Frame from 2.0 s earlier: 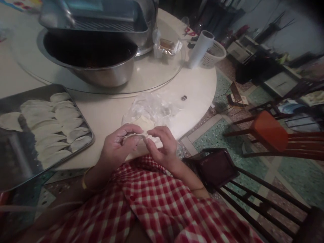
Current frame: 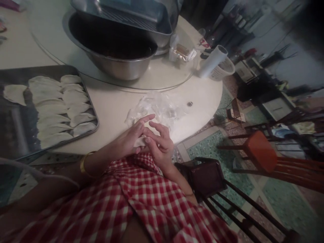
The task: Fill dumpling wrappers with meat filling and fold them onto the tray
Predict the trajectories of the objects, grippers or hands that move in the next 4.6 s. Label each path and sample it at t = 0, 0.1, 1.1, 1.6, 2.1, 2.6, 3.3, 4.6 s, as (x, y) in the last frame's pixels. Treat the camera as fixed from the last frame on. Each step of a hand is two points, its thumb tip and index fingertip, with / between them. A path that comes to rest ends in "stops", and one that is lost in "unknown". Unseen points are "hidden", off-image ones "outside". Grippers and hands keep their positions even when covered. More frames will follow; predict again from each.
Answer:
folded dumpling: (141, 141) (147, 138) (141, 128) (134, 129) (121, 130) (117, 129) (121, 131) (12, 118)
left hand: (141, 123)/(152, 117) (150, 132)/(153, 121) (141, 129)/(143, 129) (134, 129)/(136, 126) (119, 130)/(120, 130) (117, 129)/(118, 126) (119, 130)/(122, 126) outside/(1, 115)
right hand: (147, 139)/(142, 133) (151, 136)/(146, 128) (145, 135)/(142, 121) (144, 133)/(141, 123) (135, 133)/(130, 122) (130, 134)/(125, 122) (123, 138)/(122, 118) (138, 124)/(139, 112)

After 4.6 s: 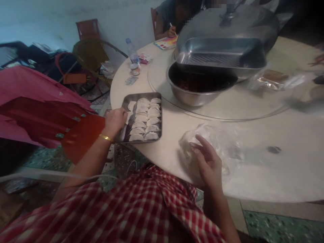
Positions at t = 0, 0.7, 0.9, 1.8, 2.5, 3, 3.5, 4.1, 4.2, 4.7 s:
left hand: (126, 113)/(125, 115) (128, 114)/(129, 113) (170, 145)/(169, 143) (201, 143)/(199, 142) (204, 145)/(202, 145) (202, 146)/(200, 146) (202, 145)/(202, 144) (195, 150)/(202, 149) (195, 150)/(201, 151) (199, 151)/(199, 148)
right hand: (194, 149)/(198, 137) (210, 155)/(214, 145) (213, 159)/(215, 154) (209, 151)/(207, 144) (205, 147)/(205, 141) (208, 149)/(206, 145) (206, 149)/(204, 146) (200, 155)/(197, 152) (200, 155)/(197, 152) (204, 151)/(200, 149)

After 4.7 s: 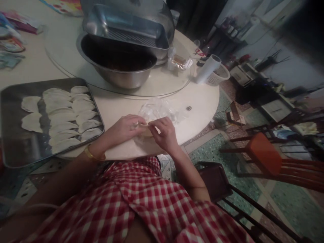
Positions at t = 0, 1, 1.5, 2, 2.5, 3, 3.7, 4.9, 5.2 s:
round dumpling wrapper: (144, 127) (125, 104) (121, 104) (135, 100) (127, 116) (128, 116) (129, 110) (117, 106) (116, 105)
left hand: (145, 127)/(146, 125) (110, 90)/(134, 90) (106, 91)/(128, 89) (121, 98)/(139, 97) (109, 94)/(134, 94) (113, 94)/(138, 94) (116, 97)/(135, 96) (104, 96)/(119, 88) (103, 95)/(118, 87)
right hand: (149, 126)/(146, 126) (156, 83)/(154, 85) (137, 89)/(135, 88) (136, 98)/(136, 99) (135, 125)/(132, 124) (145, 111)/(140, 106) (143, 88)/(142, 90) (140, 59)/(143, 68) (142, 58)/(146, 69)

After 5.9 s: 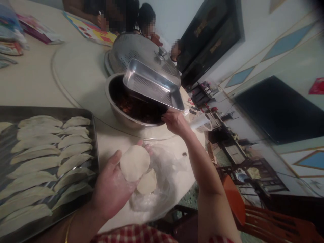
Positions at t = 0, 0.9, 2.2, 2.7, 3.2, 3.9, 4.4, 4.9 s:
long metal spoon: hidden (166, 116) (162, 112) (160, 148) (165, 155) (170, 162) (167, 162) (166, 154)
scoop of meat filling: hidden hidden (143, 107) (135, 149) (136, 152) (137, 155) stops
left hand: (123, 148)/(140, 142) (123, 147)/(139, 141) (122, 147)/(139, 140) (118, 145)/(139, 140) (119, 145)/(138, 139) (122, 145)/(136, 141) (124, 145)/(136, 137) (130, 149)/(140, 138)
right hand: (163, 117)/(165, 125) (180, 119)/(180, 129) (179, 117)/(178, 121) (179, 150)/(176, 158) (183, 165)/(176, 163) (190, 179)/(186, 173) (186, 176)/(180, 184) (186, 155)/(185, 172)

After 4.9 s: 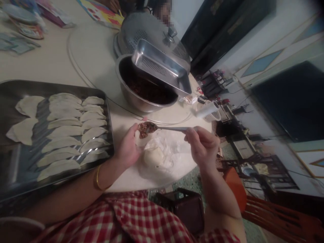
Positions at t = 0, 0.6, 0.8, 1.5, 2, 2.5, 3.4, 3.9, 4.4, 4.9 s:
long metal spoon: (171, 128) (167, 127) (175, 120) (171, 112) (168, 106) (181, 119) (170, 146) (171, 141) (168, 137) (169, 139)
scoop of meat filling: (144, 130) (146, 130) (145, 132) (143, 130) (142, 129) (145, 132) (146, 135) (148, 136) (149, 138) (149, 139)
left hand: (138, 125)/(147, 117) (141, 124)/(148, 122) (137, 123)/(151, 121) (135, 121)/(148, 119) (133, 120)/(145, 117) (132, 120)/(149, 119) (134, 121)/(152, 122) (136, 122)/(154, 123) stops
right hand: (189, 129)/(187, 144) (183, 128)/(182, 133) (190, 122)/(188, 127) (172, 96)/(168, 99) (175, 112)/(170, 109) (200, 128)/(191, 129) (192, 159)/(188, 152) (195, 147)/(190, 147) (188, 144)/(183, 145) (189, 149)/(184, 150)

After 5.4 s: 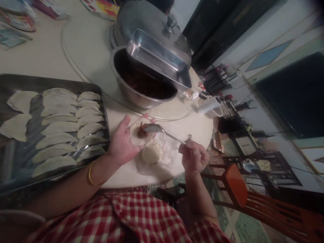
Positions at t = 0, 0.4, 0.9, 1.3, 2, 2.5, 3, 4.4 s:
round dumpling wrapper: (141, 132) (138, 130) (136, 129) (136, 128) (136, 128) (137, 130) stops
long metal spoon: (170, 136) (157, 139) (161, 135) (153, 140) (175, 97) (170, 90) (170, 90) hidden
scoop of meat filling: (142, 131) (139, 128) (138, 127) (137, 127) (137, 127) (138, 128) stops
left hand: (131, 116)/(148, 115) (126, 115)/(143, 113) (121, 114)/(141, 112) (121, 114)/(140, 112) (122, 114)/(141, 112) (125, 116)/(143, 114) (126, 116)/(143, 114) (127, 118)/(145, 115)
right hand: (194, 149)/(186, 147) (177, 153)/(169, 151) (176, 157)/(172, 149) (168, 161)/(164, 152) (187, 107)/(181, 103) (174, 87)/(171, 92) (173, 90)/(169, 92) (164, 95)/(159, 95)

